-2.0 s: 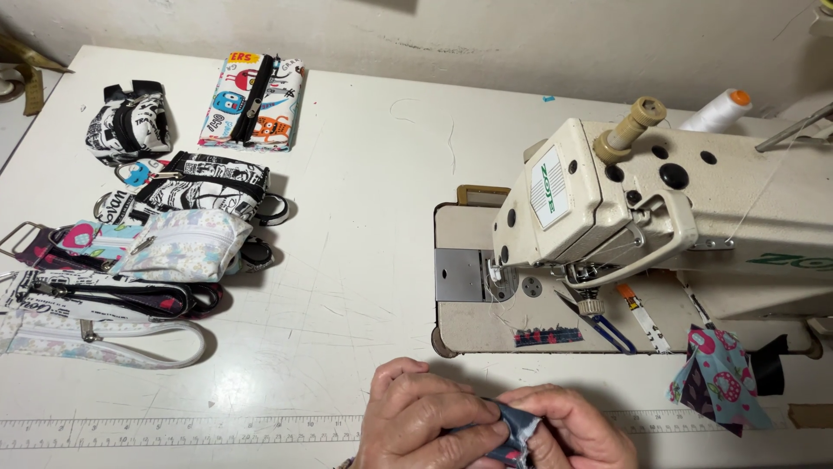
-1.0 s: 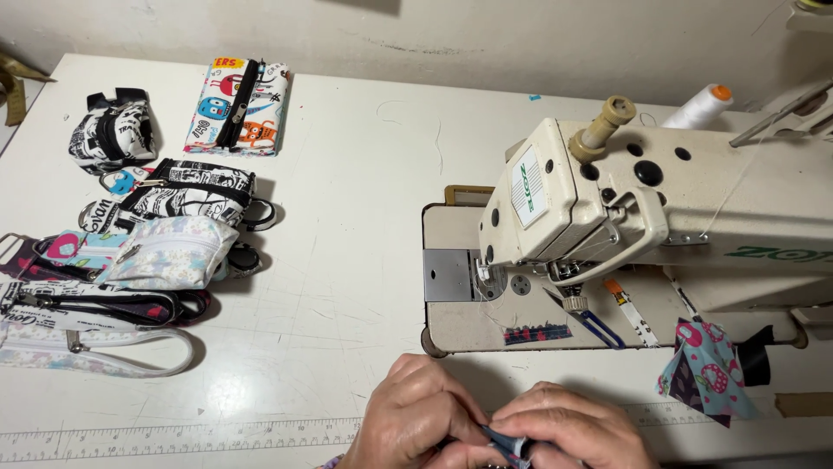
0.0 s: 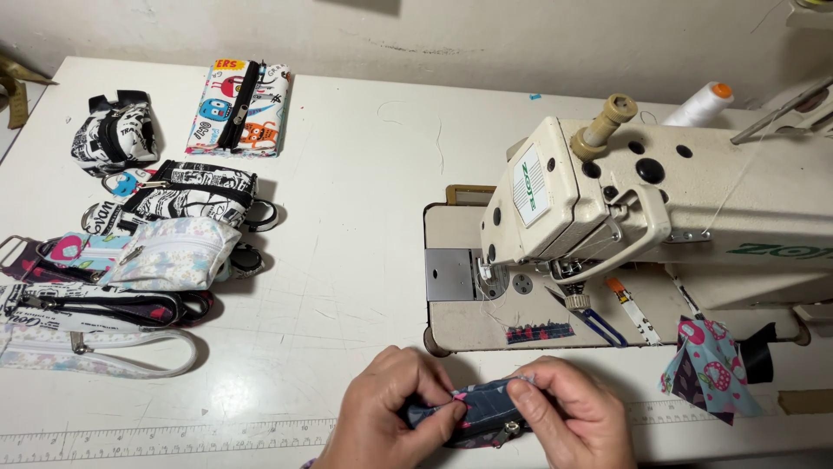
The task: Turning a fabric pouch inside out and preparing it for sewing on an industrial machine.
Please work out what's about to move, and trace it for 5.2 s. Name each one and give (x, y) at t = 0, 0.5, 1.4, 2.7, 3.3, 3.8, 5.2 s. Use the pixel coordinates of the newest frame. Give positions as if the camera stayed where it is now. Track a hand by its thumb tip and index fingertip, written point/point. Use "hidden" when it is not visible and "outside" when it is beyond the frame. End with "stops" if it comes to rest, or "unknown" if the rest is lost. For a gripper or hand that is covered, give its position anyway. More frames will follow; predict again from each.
navy and pink floral zipper pouch: (479, 413) (472, 392) (480, 418) (492, 423) (480, 403) (481, 397) (495, 375)
left hand: (462, 406)/(441, 405) (462, 386)/(443, 392) (474, 399)/(479, 372) (476, 385)/(483, 382) (456, 374)/(450, 362) (452, 369)/(461, 350) (470, 397)/(473, 355)
right hand: (518, 387)/(515, 394) (514, 401)/(520, 339) (488, 385)/(500, 376) (483, 371)/(495, 346) (640, 272)/(656, 278) (640, 275)/(659, 273) (490, 395)/(501, 407)

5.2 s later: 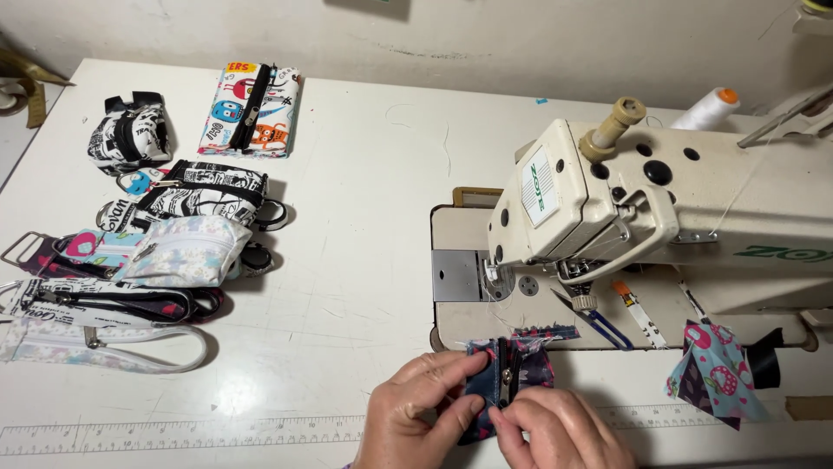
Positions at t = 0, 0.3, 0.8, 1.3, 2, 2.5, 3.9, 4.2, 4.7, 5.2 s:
navy and pink floral zipper pouch: (505, 378) (504, 381) (505, 393) (505, 402) (508, 405) (510, 402) (488, 383) (501, 424) (486, 420) (503, 392)
small sewing pin: (487, 404) (483, 413) (493, 418) (483, 425) hidden hidden hidden hidden hidden hidden
left hand: (480, 399)/(483, 358) (479, 404)/(483, 361) (476, 404)/(491, 375) (479, 401)/(488, 386) (483, 423)/(493, 406) (479, 418)/(490, 400) (473, 423)/(493, 378) (488, 417)/(455, 333) (467, 379)/(452, 416) (491, 405)/(454, 366)
right hand: (499, 398)/(511, 410) (480, 410)/(494, 409) (482, 419)/(496, 421) (484, 433)/(488, 437) (493, 432)/(500, 425) (484, 434)/(495, 425) (501, 430)/(511, 381) (510, 402)/(515, 362) (514, 376)/(496, 374) (552, 350)/(537, 346)

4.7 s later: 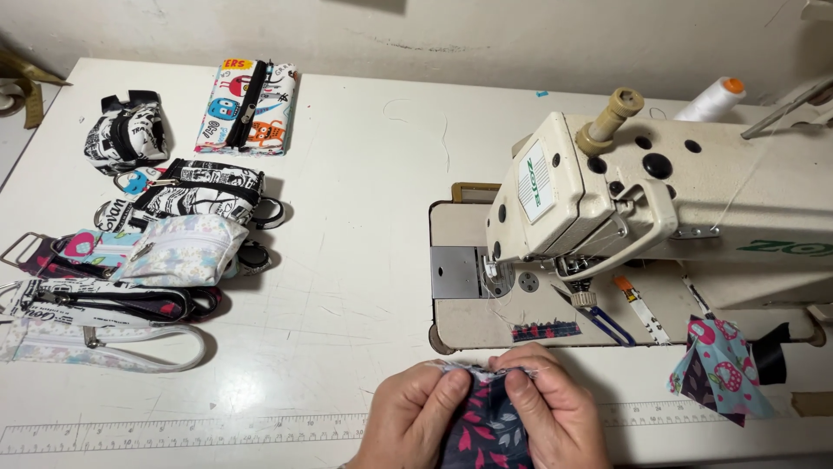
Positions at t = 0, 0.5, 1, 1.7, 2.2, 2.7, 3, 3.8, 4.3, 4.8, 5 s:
navy and pink floral zipper pouch: (485, 419) (505, 388) (508, 384) (536, 396) (513, 400) (479, 391) (476, 400) (476, 401) (469, 413) (471, 413) (477, 413)
narrow navy and pink fabric strip: (545, 331) (545, 331) (545, 331) (545, 331) (545, 331) (532, 329) (533, 328) (569, 356) (478, 392) (488, 394) (492, 390)
left hand: (467, 378)/(452, 415) (490, 405)/(453, 365) (491, 397)/(469, 357) (471, 404)/(462, 404) (465, 372)/(482, 369) (443, 355)/(455, 350) (463, 380)/(466, 347) (455, 358)/(441, 401) (463, 372)/(435, 415) (473, 380)/(463, 409) (477, 382)/(468, 411)
right hand: (514, 375)/(496, 373) (553, 348)/(538, 344) (557, 372)/(540, 365) (582, 369)/(551, 369) (537, 360)/(517, 369) (543, 343)/(542, 315) (536, 348)/(541, 321) (583, 370)/(569, 354) (501, 446)/(485, 425) (491, 410)/(491, 395) (491, 397)/(504, 393)

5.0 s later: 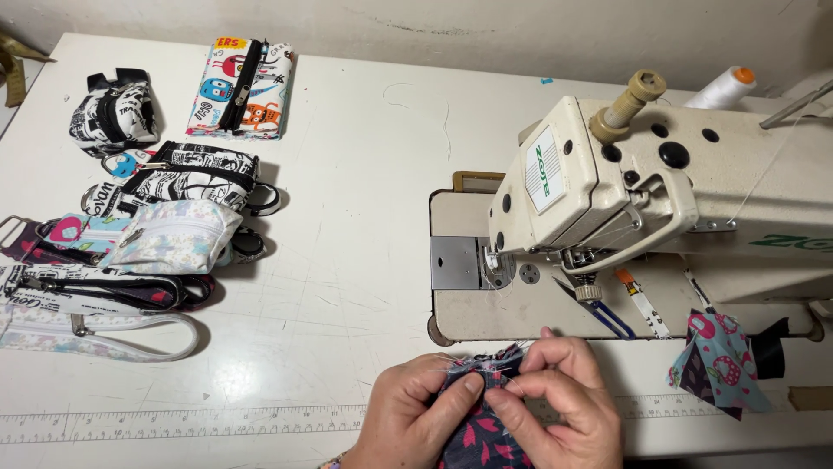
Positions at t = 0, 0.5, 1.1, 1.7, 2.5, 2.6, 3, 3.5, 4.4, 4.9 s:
navy and pink floral zipper pouch: (482, 414) (487, 414) (477, 397) (490, 402) (457, 358) stops
narrow navy and pink fabric strip: (493, 386) (495, 383) (496, 380) (479, 392) (507, 410) (510, 409) (501, 372) (484, 365) (495, 372) (516, 383)
blue-handled thread snips: (601, 313) (601, 313) (601, 313) (602, 346) (604, 402) (560, 410) (557, 399) (533, 411) hidden hidden
left hand: (478, 378)/(468, 407) (479, 377)/(454, 413) (469, 365)/(449, 305) (476, 370)/(465, 370) (511, 426)/(503, 422) (514, 427)/(508, 420) (501, 396)/(493, 389) (481, 376)/(477, 381) (498, 386)/(491, 396) (521, 400)/(509, 407)
right hand: (493, 393)/(505, 389) (493, 387)/(510, 386) (516, 404)/(523, 389) (569, 338)/(581, 322) (603, 400)/(581, 374) (552, 430)/(529, 393) (512, 403)/(520, 397) (556, 409)/(514, 422) (534, 410)/(518, 435) (541, 408)/(504, 408)

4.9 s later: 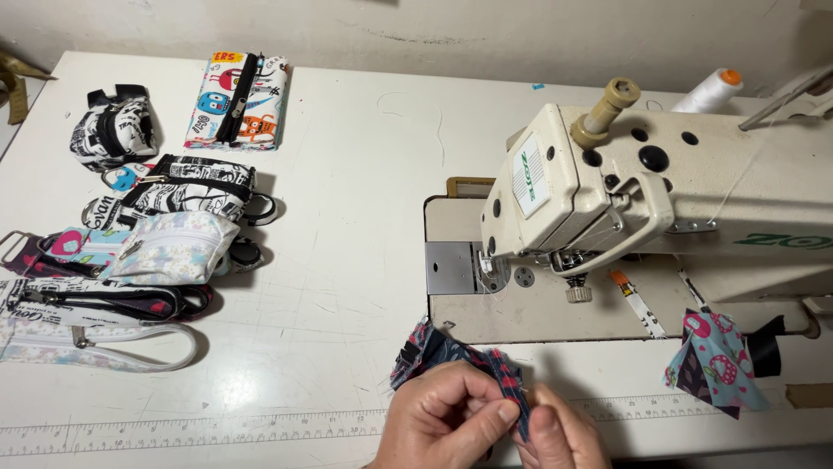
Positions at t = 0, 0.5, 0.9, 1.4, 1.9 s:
narrow navy and pink fabric strip: (510, 388) (524, 380) (524, 398) (532, 418) (536, 425)
blue-handled thread snips: hidden (573, 415) (553, 402) hidden hidden
left hand: (515, 405)/(503, 412) (533, 400)/(518, 411) (513, 390)/(508, 397) (526, 405)/(519, 403) (527, 403)/(518, 408)
right hand: (536, 413)/(501, 414) (541, 416)/(543, 427) (576, 403)/(538, 433) (556, 405)/(528, 437) (554, 407)/(518, 426)

